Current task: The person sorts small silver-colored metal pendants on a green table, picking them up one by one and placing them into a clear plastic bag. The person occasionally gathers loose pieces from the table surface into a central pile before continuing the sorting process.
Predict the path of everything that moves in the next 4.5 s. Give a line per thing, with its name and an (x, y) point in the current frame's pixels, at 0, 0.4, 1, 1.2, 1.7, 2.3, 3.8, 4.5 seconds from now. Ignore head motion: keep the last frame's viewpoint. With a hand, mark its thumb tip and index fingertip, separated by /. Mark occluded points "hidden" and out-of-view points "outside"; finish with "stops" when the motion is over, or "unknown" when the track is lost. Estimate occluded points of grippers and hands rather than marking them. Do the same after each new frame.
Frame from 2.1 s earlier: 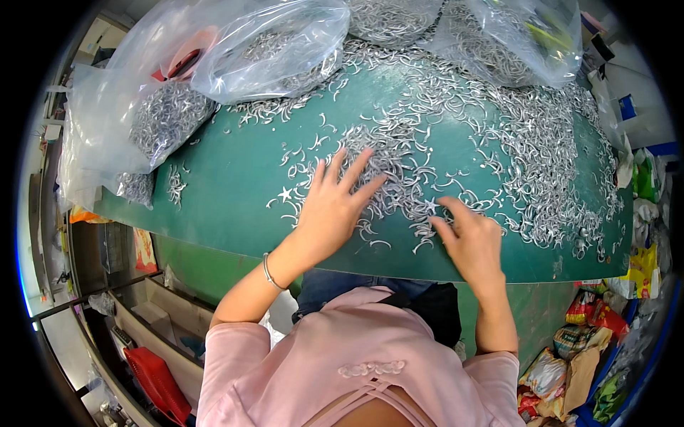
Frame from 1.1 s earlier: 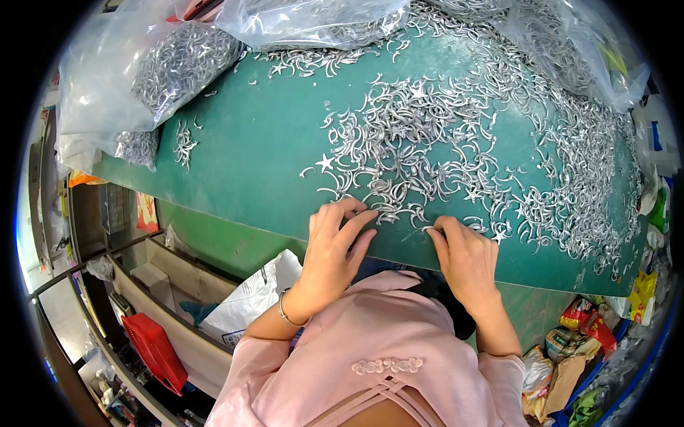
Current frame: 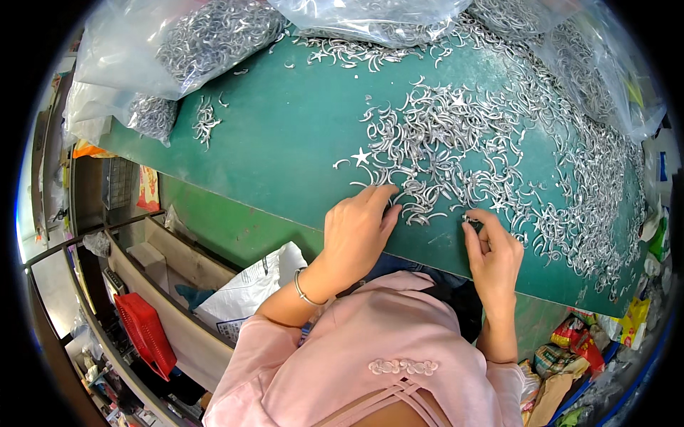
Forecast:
bunch of long curved silver pendants: hidden (362, 202) (380, 232) (394, 240) hidden hidden hidden hidden
handful of silver crescent pendants: hidden hidden (457, 241) (453, 238) (444, 229) (431, 218) hidden hidden
left hand: (395, 206)/(393, 192) (391, 206)/(390, 202) (408, 238)/(407, 231) (417, 251)/(424, 239) (356, 212)/(355, 196) (366, 208)/(364, 202) (362, 181)/(361, 171) (360, 185)/(357, 179)
right hand: (463, 227)/(468, 217) (457, 223)/(461, 222) (434, 238)/(430, 221) (410, 248)/(411, 230) (393, 209)/(397, 195) (439, 185)/(420, 192) (395, 201)/(403, 191) (397, 193)/(405, 184)

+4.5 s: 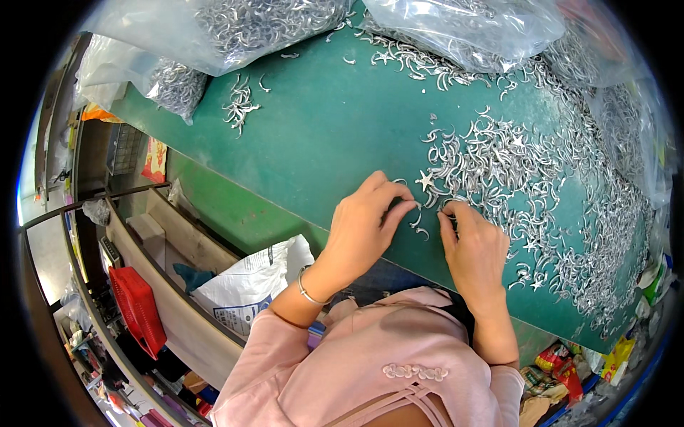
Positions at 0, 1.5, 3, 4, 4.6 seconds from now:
bunch of long curved silver pendants: hidden hidden (441, 228) (430, 230) (413, 233)
handful of silver crescent pendants: hidden hidden hidden (511, 240) (538, 256)
left hand: (409, 208)/(407, 200) (429, 201)/(427, 192) (429, 199)/(473, 199) (420, 197)/(462, 192) (411, 200)/(442, 212)
right hand: (441, 219)/(452, 213) (473, 232)/(473, 214) (484, 219)/(490, 198) (528, 219)/(515, 221) (552, 226)/(531, 238)

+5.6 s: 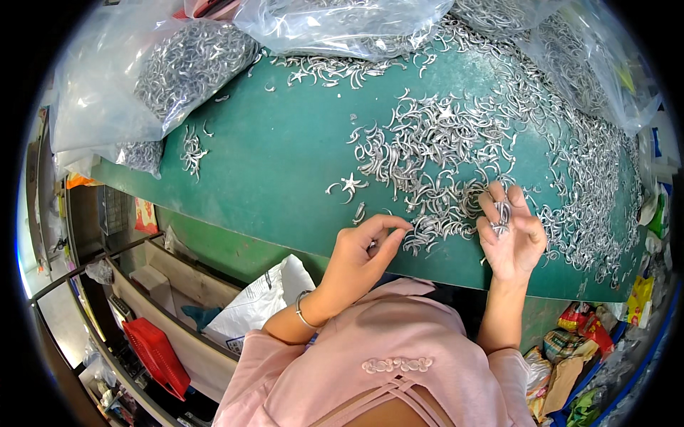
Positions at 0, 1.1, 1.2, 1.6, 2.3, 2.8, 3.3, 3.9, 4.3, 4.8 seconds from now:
bunch of long curved silver pendants: (372, 244) hidden hidden hidden hidden hidden (356, 213) (366, 219) (367, 223) (357, 220)
handful of silver crescent pendants: (501, 217) (487, 204) (495, 204) hidden hidden hidden hidden hidden hidden hidden
left hand: (401, 232)/(407, 227) (402, 219)/(404, 203) (405, 219)/(407, 204) (409, 217)/(412, 203) (424, 198)/(420, 191) (402, 197)/(399, 191) (387, 205)/(384, 199) (400, 216)/(399, 211) (400, 220)/(398, 216) (390, 216)/(390, 211)
right hand: (516, 214)/(505, 199) (492, 202)/(482, 194) (500, 201)/(487, 191) (500, 204)/(495, 183) (449, 187)/(458, 178) (477, 187)/(481, 179) (461, 185)/(466, 181) (455, 180)/(466, 181) (456, 179)/(466, 182) (449, 182)/(452, 180)

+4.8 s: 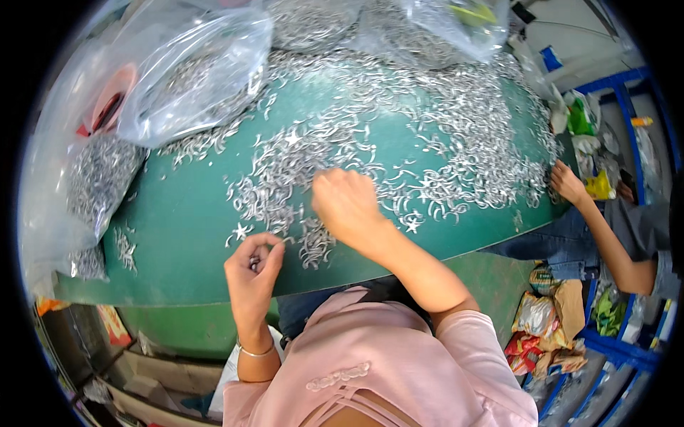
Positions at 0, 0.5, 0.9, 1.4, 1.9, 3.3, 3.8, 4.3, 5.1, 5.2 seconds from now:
bunch of long curved silver pendants: (255, 260) (275, 264) hidden hidden hidden hidden (327, 223) (314, 229) (290, 225) (287, 224)
handful of silver crescent pendants: hidden (361, 232) (374, 255) (398, 229) (421, 202) hidden (395, 198) (395, 208) outside outside
left hand: (281, 246)/(279, 242) (305, 251)/(303, 246) (361, 255)/(361, 246) (318, 196)/(317, 180) (338, 208)/(334, 200) (334, 192)/(355, 192) (313, 193)/(348, 188) (306, 210)/(327, 184) (287, 223)/(303, 184) (283, 222)/(299, 184)
right hand: (324, 196)/(325, 193) (371, 195)/(350, 211) (368, 219)/(358, 237) (374, 193)/(381, 187) (424, 176)/(416, 182) (388, 184)/(385, 185) (412, 166)/(407, 162) (395, 180)/(381, 175) unknown

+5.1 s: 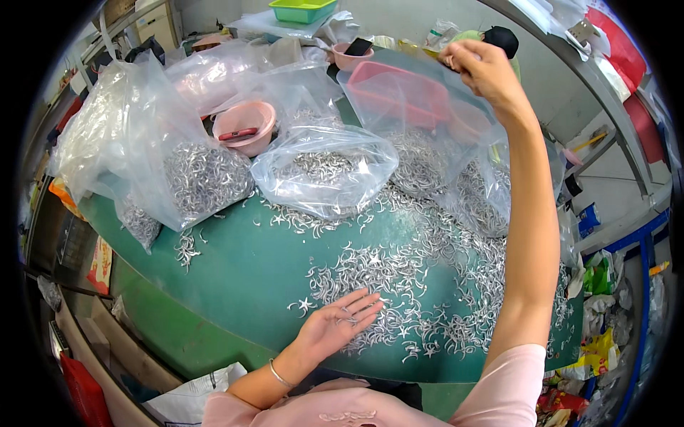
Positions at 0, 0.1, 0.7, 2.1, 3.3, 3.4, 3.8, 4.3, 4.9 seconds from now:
bunch of long curved silver pendants: (346, 316) (345, 314) (349, 325) (340, 316) (335, 319) (324, 319) hidden hidden hidden
handful of silver crescent pendants: (458, 116) (458, 86) (418, 233) hidden hidden hidden hidden hidden hidden
left hand: (348, 314)/(366, 291) (346, 312)/(364, 290) (350, 312)/(369, 295) (330, 290)/(361, 279) (335, 305)/(355, 290) (333, 297)/(350, 298) (358, 297)/(363, 282) (339, 290)/(340, 282) (265, 279)/(266, 266)
right hand: (453, 49)/(444, 53) (437, 59)/(428, 67) (445, 202)/(415, 198) (472, 175)/(465, 151) (389, 332)/(386, 304) (385, 344)/(379, 317) (394, 309)/(393, 296) (384, 313)/(385, 278) (406, 317)/(407, 297)

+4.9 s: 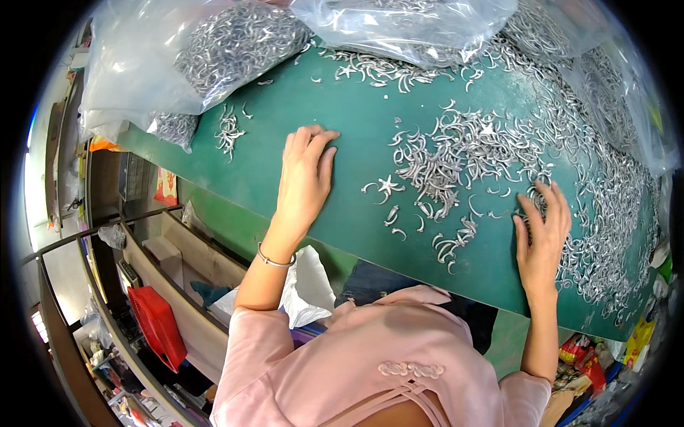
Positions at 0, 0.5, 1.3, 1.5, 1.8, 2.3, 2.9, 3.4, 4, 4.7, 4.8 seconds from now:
pile of loose silver pendants: (460, 155) (489, 154) (495, 159) (512, 177) (518, 180) (516, 185) stops
left hand: (331, 152)/(333, 134) (379, 234)/(399, 215) (415, 204)/(438, 174) (391, 205)/(411, 176) (417, 266)/(443, 244) (383, 237)/(397, 225) (388, 234)/(401, 214) (403, 252)/(410, 241) (402, 253)/(419, 227) (390, 256)/(406, 234) (390, 256)/(403, 233)
right hand: (514, 220)/(521, 193) (465, 243)/(455, 207) (457, 187)/(460, 149) (472, 256)/(469, 219) (482, 253)/(487, 227) (460, 251)/(455, 232) (455, 248)/(457, 227) (446, 255)/(450, 237) (437, 259)/(442, 245) (440, 261)/(442, 247) (447, 262)/(450, 249)

